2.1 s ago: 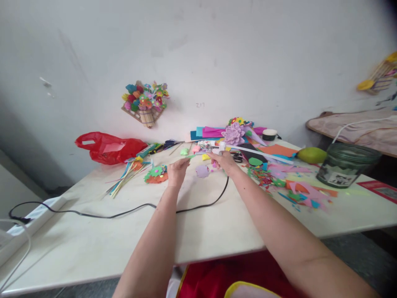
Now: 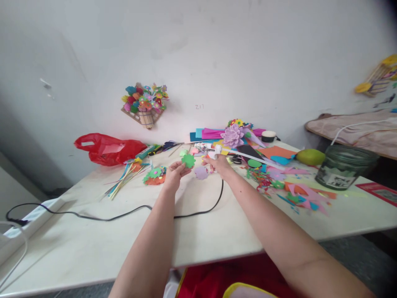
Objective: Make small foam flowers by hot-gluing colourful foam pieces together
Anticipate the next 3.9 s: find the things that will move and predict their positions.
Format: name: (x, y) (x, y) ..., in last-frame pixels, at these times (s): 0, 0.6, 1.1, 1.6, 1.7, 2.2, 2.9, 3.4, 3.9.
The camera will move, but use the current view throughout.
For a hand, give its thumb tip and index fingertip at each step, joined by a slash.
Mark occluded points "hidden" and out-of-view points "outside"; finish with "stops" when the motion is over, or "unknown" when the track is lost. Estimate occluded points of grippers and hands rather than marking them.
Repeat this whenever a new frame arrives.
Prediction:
white hot glue gun: (213, 151) (207, 154) (204, 156) stops

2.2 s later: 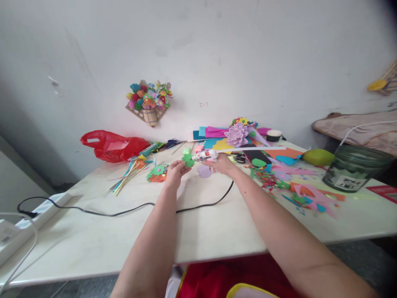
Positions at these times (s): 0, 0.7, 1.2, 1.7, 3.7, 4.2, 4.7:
green foam flower: (188, 160) (188, 160) (188, 160) (188, 160) (188, 160) (187, 157) (181, 154)
left hand: (187, 163)/(184, 163) (186, 163)/(183, 163) (186, 163)/(184, 163) (186, 163)/(184, 163) (187, 163)/(184, 164) (186, 162)/(182, 163) (180, 159)/(177, 159)

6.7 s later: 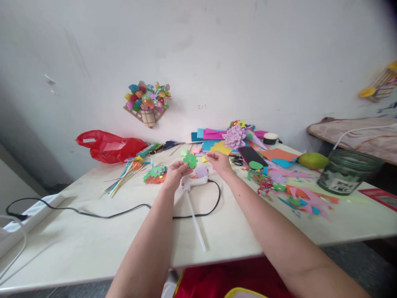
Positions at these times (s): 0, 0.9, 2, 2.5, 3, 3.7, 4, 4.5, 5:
green foam flower: (190, 161) (195, 165) stops
small pink foam flower centre: (207, 155) (198, 161) (197, 163) (197, 163) (198, 163) (197, 164) (196, 164) (196, 164) hidden
left hand: (189, 164)/(187, 165) (194, 166)/(193, 167) (194, 166)/(192, 168) (195, 167)/(193, 168) (195, 168)/(193, 169) (197, 169)/(197, 168) (195, 169)/(197, 168) (194, 165)/(195, 167) (195, 164)/(196, 167)
right hand: (206, 157)/(205, 156) (198, 162)/(197, 161) (202, 156)/(201, 154) (199, 162)/(202, 166) (201, 159)/(203, 165) (199, 162)/(203, 169) (199, 162)/(201, 169) (200, 160)/(200, 157) (197, 163)/(197, 161)

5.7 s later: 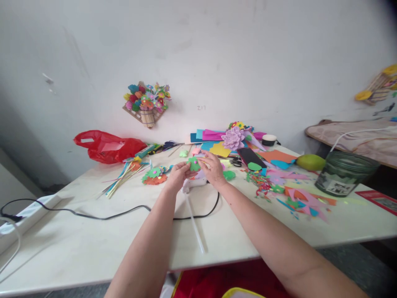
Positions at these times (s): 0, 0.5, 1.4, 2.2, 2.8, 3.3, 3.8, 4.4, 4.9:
right hand: (199, 161)/(196, 158) (197, 165)/(193, 162) (201, 161)/(202, 167) (199, 164)/(200, 168) (199, 161)/(200, 167) (195, 164)/(206, 169) (198, 161)/(201, 168) stops

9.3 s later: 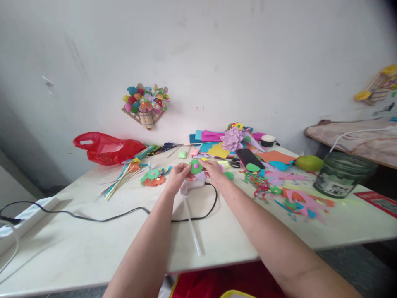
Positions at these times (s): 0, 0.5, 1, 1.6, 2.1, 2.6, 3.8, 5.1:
right hand: (199, 160)/(200, 167) (197, 163)/(201, 169) (196, 166)/(199, 170) (199, 166)/(195, 162) (197, 169)/(195, 169) (205, 156)/(206, 162) (199, 163)/(196, 162) (204, 159)/(202, 160)

